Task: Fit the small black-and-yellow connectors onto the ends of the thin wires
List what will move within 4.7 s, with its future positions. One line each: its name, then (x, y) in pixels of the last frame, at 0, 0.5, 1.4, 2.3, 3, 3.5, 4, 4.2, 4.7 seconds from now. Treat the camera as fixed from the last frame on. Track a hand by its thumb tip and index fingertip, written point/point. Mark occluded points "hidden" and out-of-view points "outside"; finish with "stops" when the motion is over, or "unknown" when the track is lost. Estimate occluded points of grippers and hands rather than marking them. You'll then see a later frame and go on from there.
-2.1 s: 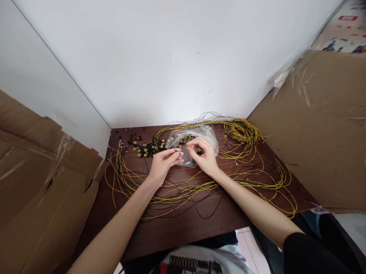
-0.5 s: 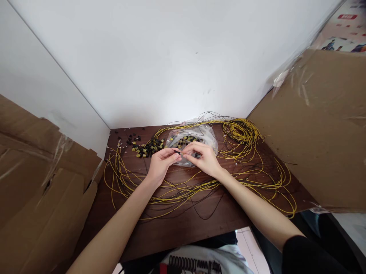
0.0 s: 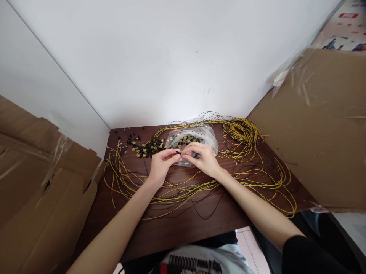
left hand: (182, 156)/(180, 151) (183, 156)/(181, 152) (183, 156)/(182, 153) (181, 156)/(171, 141) (182, 156)/(181, 151) (181, 155)/(181, 152) (180, 156)/(183, 155) stops
right hand: (184, 156)/(182, 155) (184, 156)/(182, 156) (182, 159)/(182, 153) (184, 159)/(179, 152) (183, 159)/(179, 150) (180, 163)/(179, 154) stops

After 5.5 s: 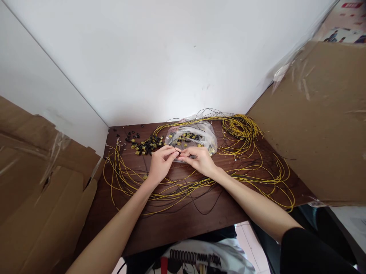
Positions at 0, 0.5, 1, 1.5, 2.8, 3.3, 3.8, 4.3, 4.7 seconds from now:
left hand: (178, 152)/(183, 152) (181, 153)/(181, 151) (180, 152)/(178, 149) (180, 152)/(177, 150) (176, 150)/(179, 146) (181, 152)/(180, 151) (180, 150)/(180, 148) (184, 157)/(183, 148) (181, 155)/(184, 152)
right hand: (179, 161)/(182, 160) (182, 154)/(182, 152) (183, 150)/(180, 147) (183, 152)/(178, 148) (182, 150)/(181, 144) (185, 148)/(185, 150) (185, 147)/(185, 149) (186, 147)/(185, 149) (184, 149)/(184, 150)

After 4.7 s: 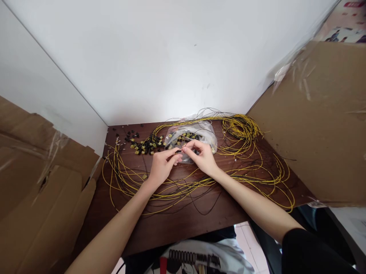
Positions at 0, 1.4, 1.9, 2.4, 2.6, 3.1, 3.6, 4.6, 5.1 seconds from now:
thin black wire: (181, 149) (182, 150) (188, 139) (193, 144) (194, 148) (193, 157) (192, 157) (192, 161) (192, 157)
small black-and-yellow connector: hidden hidden hidden hidden hidden hidden (186, 148) (178, 151) (180, 151)
left hand: (181, 155)/(184, 151) (181, 158)/(184, 159) (181, 155)/(183, 153) (179, 154)/(182, 150) (179, 155)/(183, 151) (177, 155)/(179, 149) (178, 154)/(175, 148) (178, 154)/(175, 146) (178, 152)/(178, 148)
right hand: (184, 149)/(184, 150) (183, 149)/(183, 149) (196, 137)/(193, 136) (190, 148)/(182, 144) (188, 149)/(181, 144) (187, 150)/(181, 143) (189, 148)/(182, 148) (182, 152)/(179, 150) (181, 153)/(180, 151)

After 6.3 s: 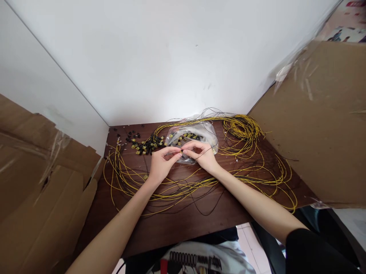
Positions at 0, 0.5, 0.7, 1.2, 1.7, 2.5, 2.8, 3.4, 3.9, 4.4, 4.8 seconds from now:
left hand: (182, 156)/(182, 151) (182, 156)/(181, 152) (182, 155)/(181, 151) (182, 155)/(183, 149) (182, 155)/(183, 150) (183, 156)/(183, 151) (183, 156)/(183, 153) (183, 156)/(183, 151) (184, 156)/(183, 152) (184, 156)/(183, 152) (181, 154)/(179, 143)

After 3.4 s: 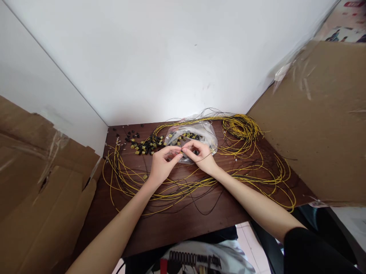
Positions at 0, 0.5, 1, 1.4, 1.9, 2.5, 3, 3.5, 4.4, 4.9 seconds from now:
thin black wire: (193, 161) (193, 161) (193, 161) (193, 159) (193, 151) (187, 147) (184, 150) (184, 147) (177, 126) (180, 88)
small black-and-yellow connector: (181, 151) (181, 151) (181, 151) (180, 149) (180, 150) (179, 151) (180, 153) (172, 147) (155, 136) (121, 128)
left hand: (183, 155)/(182, 151) (183, 156)/(182, 152) (183, 156)/(182, 151) (180, 154)/(178, 143) (180, 154)/(180, 143) (178, 156)/(180, 144) (177, 157)/(183, 147) (177, 155)/(185, 147) (159, 139)/(161, 133) (119, 132)/(116, 127)
right hand: (184, 150)/(183, 151) (183, 151)/(182, 152) (182, 151)/(182, 153) (185, 150)/(180, 149) (182, 157)/(178, 148) (180, 157)/(178, 149) (178, 159)/(180, 151) (180, 153)/(180, 151) (198, 141)/(196, 112) (263, 49)/(255, 49)

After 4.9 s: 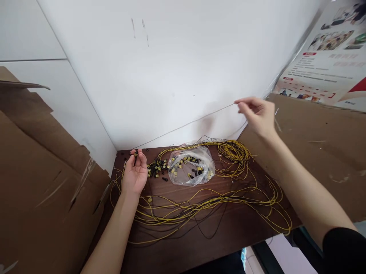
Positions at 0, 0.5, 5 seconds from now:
thin black wire: (186, 125) (197, 132) hidden
small black-and-yellow connector: (136, 154) (126, 158) hidden
left hand: (134, 157)/(133, 153) (125, 159)/(124, 155) (137, 171)/(144, 163)
right hand: (240, 104)/(235, 103) (265, 113)/(266, 114) unknown

